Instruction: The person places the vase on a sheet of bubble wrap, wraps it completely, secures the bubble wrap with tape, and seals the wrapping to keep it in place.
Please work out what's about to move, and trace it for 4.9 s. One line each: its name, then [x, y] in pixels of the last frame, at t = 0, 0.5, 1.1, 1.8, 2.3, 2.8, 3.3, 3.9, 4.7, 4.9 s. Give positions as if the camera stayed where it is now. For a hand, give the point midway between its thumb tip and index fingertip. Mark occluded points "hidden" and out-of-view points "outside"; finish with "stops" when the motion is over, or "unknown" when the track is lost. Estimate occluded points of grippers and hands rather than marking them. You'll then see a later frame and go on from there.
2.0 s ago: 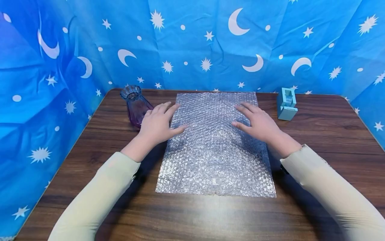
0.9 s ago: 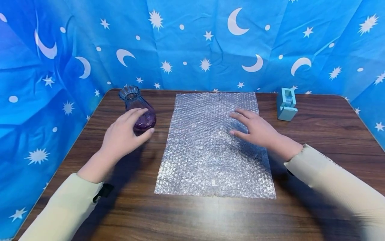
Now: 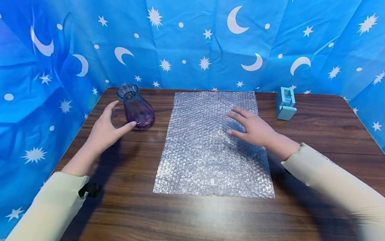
left hand: [120, 111] [120, 107] [127, 105] [131, 108] [132, 109] [132, 110] [132, 111] [131, 112] [133, 111] [136, 110]

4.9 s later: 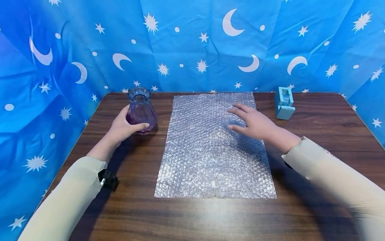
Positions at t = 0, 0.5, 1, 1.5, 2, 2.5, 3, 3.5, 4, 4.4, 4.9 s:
purple and blue glass vase: [141, 112] [153, 112] [166, 113] [179, 115] [190, 119] [197, 125] [201, 125] [204, 127] [208, 128] [209, 127] [210, 131]
left hand: [135, 115] [146, 115] [156, 118] [166, 120] [175, 123] [181, 126] [184, 126] [188, 126] [193, 127] [197, 127] [196, 131]
right hand: [220, 119] [221, 114] [219, 109] [212, 112] [205, 115] [197, 122] [195, 126] [194, 128] [197, 127] [201, 127] [203, 130]

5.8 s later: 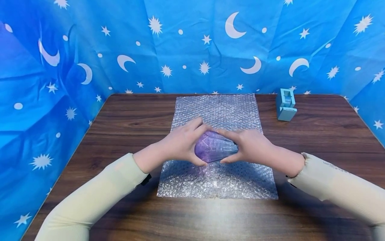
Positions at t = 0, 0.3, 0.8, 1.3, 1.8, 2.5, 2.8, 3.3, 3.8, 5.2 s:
purple and blue glass vase: [217, 147] [216, 148] [218, 155] [221, 159] [222, 159] [223, 159] [223, 159] [221, 158] stops
left hand: [201, 147] [200, 150] [202, 156] [205, 159] [207, 160] [207, 160] [209, 158] [184, 164] [180, 186] [186, 181]
right hand: [210, 146] [209, 148] [211, 154] [214, 159] stops

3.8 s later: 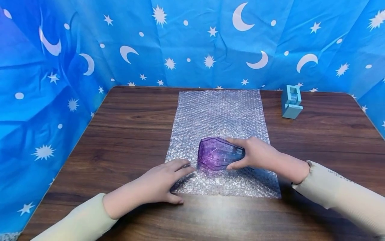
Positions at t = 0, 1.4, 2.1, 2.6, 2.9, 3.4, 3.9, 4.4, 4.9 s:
purple and blue glass vase: [223, 153] [222, 154] [222, 153] [223, 152] [224, 152] [223, 150] [223, 148] [225, 141] [224, 139]
bubble wrap sheet: [220, 137] [221, 138] [221, 138] [222, 137] [222, 136] [222, 134] [221, 133] [221, 129] [220, 128]
left hand: [182, 182] [187, 177] [201, 179] [204, 168] [208, 157] [208, 150] [208, 146] [208, 138] [207, 134]
right hand: [217, 153] [218, 153] [217, 152] [217, 152] [217, 151] [217, 149] [217, 144] [214, 171] [209, 164]

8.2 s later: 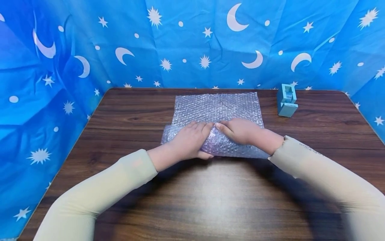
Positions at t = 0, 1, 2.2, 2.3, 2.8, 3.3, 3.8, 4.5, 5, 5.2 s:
left hand: [204, 138] [205, 135] [205, 133] [205, 131] [204, 124] [201, 129] [203, 133] [206, 135] [206, 132] [206, 131]
right hand: [209, 124] [210, 123] [208, 133] [207, 133] [206, 132] [207, 131] [207, 131] [208, 130] stops

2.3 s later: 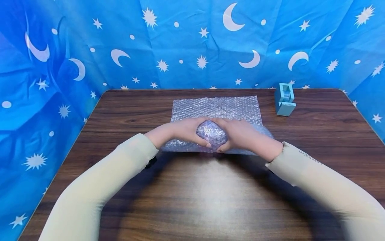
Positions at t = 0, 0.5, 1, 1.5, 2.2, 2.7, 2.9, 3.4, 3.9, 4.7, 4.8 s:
right hand: [205, 134] [204, 133] [205, 132] [205, 132] [205, 131] [205, 130] [205, 129] [204, 127] [205, 126] [208, 124] [208, 125]

